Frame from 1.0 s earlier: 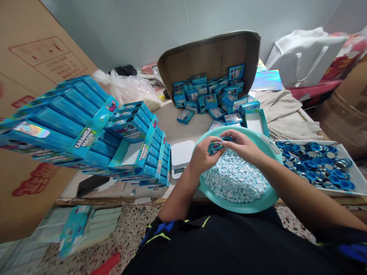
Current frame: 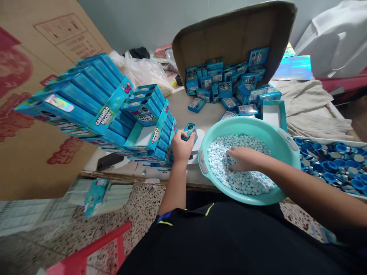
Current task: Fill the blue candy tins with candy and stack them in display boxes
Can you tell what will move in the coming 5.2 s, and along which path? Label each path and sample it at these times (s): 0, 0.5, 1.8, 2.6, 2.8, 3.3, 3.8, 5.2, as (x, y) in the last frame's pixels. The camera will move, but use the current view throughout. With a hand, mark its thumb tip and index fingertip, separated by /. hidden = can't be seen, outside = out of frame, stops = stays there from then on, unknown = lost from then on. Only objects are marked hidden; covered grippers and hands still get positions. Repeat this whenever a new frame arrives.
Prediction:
blue candy tin: (189, 132) (189, 139) (189, 139) (188, 137) (188, 138) (201, 137) (204, 132) (189, 139)
left hand: (195, 132)/(187, 138) (240, 179)/(239, 172) (233, 171)/(237, 169) (190, 142)/(181, 132) (190, 143)/(177, 131) (197, 141)/(204, 128) (197, 138)/(213, 127) (188, 135)/(190, 133)
right hand: (230, 169)/(227, 159) (238, 153)/(237, 156) (235, 156)/(233, 156) (239, 186)/(229, 168) (240, 187)/(229, 169) (239, 184)/(227, 167) (237, 183)/(227, 167) (230, 157)/(227, 155)

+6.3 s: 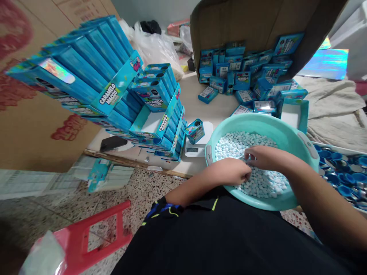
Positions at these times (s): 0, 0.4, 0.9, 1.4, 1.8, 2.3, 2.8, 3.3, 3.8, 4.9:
blue candy tin: (195, 131) (194, 131) (194, 130) (209, 130) (212, 129) (209, 127) (195, 129) (195, 131) (195, 131) (163, 109)
left hand: (244, 178)/(245, 183) (209, 131)/(212, 127) (194, 134)/(187, 116) (205, 135)/(212, 122) (206, 140)/(222, 130) (208, 134)/(212, 120) (194, 132)/(194, 124) (239, 161)/(247, 160) (240, 170)/(242, 161) (178, 107)/(166, 87)
right hand: (250, 161)/(246, 161) (245, 162)/(244, 160) (246, 162)/(243, 157) (246, 160)/(243, 157) (245, 160)/(243, 157) (245, 160)/(242, 156) (245, 160)/(243, 157) (244, 161)/(243, 159) (248, 166)/(248, 165) (244, 166)/(246, 165)

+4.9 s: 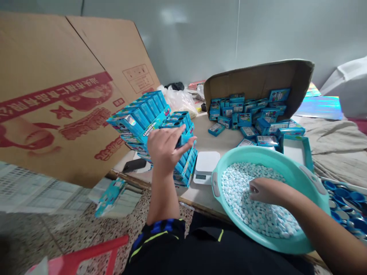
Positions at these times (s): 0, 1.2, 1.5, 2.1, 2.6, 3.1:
blue candy tin: (183, 141) (171, 142) (171, 144) hidden hidden hidden
blue candy tin: (247, 144) (247, 144) (247, 144) (247, 144) (242, 139) (236, 134)
left hand: (193, 139)/(186, 128) (183, 140)/(176, 147) (182, 141)/(173, 147) (208, 139)/(208, 140) (251, 143)/(248, 140) (235, 133)/(230, 131)
right hand: (253, 197)/(255, 197) (253, 196)/(253, 194) (252, 195)/(255, 195) (244, 209)/(243, 196) (244, 216)/(243, 207) (243, 215)/(242, 200)

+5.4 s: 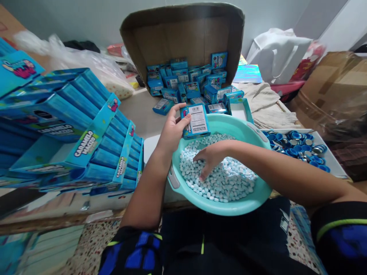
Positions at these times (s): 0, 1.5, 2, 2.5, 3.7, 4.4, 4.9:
blue candy tin: (195, 121) (191, 122) (196, 117) (198, 102) (186, 117) (188, 119) (194, 121)
left hand: (191, 114)/(185, 105) (183, 112)/(182, 107) (177, 105)/(184, 107) (197, 113)/(185, 107) (181, 110)/(182, 112) (185, 113)/(185, 115) (195, 134)/(190, 115)

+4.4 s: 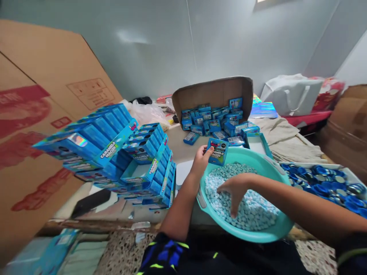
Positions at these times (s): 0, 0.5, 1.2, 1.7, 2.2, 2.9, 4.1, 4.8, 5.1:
blue candy tin: (217, 151) (221, 152) (224, 152) (224, 153) (224, 154) (221, 154) (230, 169) (229, 166) (229, 165)
handful of white and blue candies: hidden hidden hidden hidden hidden (229, 175) (234, 152) (230, 158) (228, 155)
left hand: (215, 147)/(213, 147) (221, 161)/(217, 147) (223, 159)/(222, 150) (224, 161)/(224, 151) (224, 162)/(223, 151) (221, 162)/(220, 151) (230, 178)/(231, 167) (228, 175)/(232, 163) (228, 173)/(230, 161)
right hand: (238, 224)/(217, 196) (242, 223)/(224, 205) (215, 187)/(215, 178) unknown

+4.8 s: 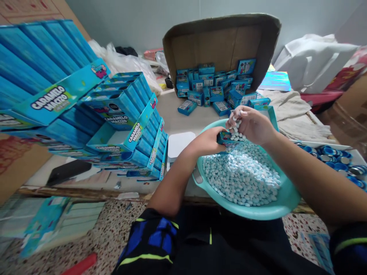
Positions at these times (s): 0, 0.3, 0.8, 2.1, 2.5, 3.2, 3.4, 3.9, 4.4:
blue candy tin: (229, 139) (229, 138) (228, 138) (222, 130) (221, 130) (221, 130) (221, 129) (219, 127) (218, 126)
left hand: (226, 149)/(232, 136) (226, 147)/(231, 134) (226, 148)/(232, 134) (219, 136)/(223, 125) (218, 135)/(222, 124) (218, 135)/(222, 124) (218, 136)/(223, 125) (217, 133)/(221, 122) (218, 131)/(218, 119)
right hand: (238, 113)/(237, 117) (237, 115)/(237, 120) (231, 126)/(228, 130) (241, 113)/(238, 122) (238, 119)/(233, 120) (238, 113)/(232, 113) (226, 121)/(221, 122) (224, 118)/(224, 122) (232, 109)/(225, 119)

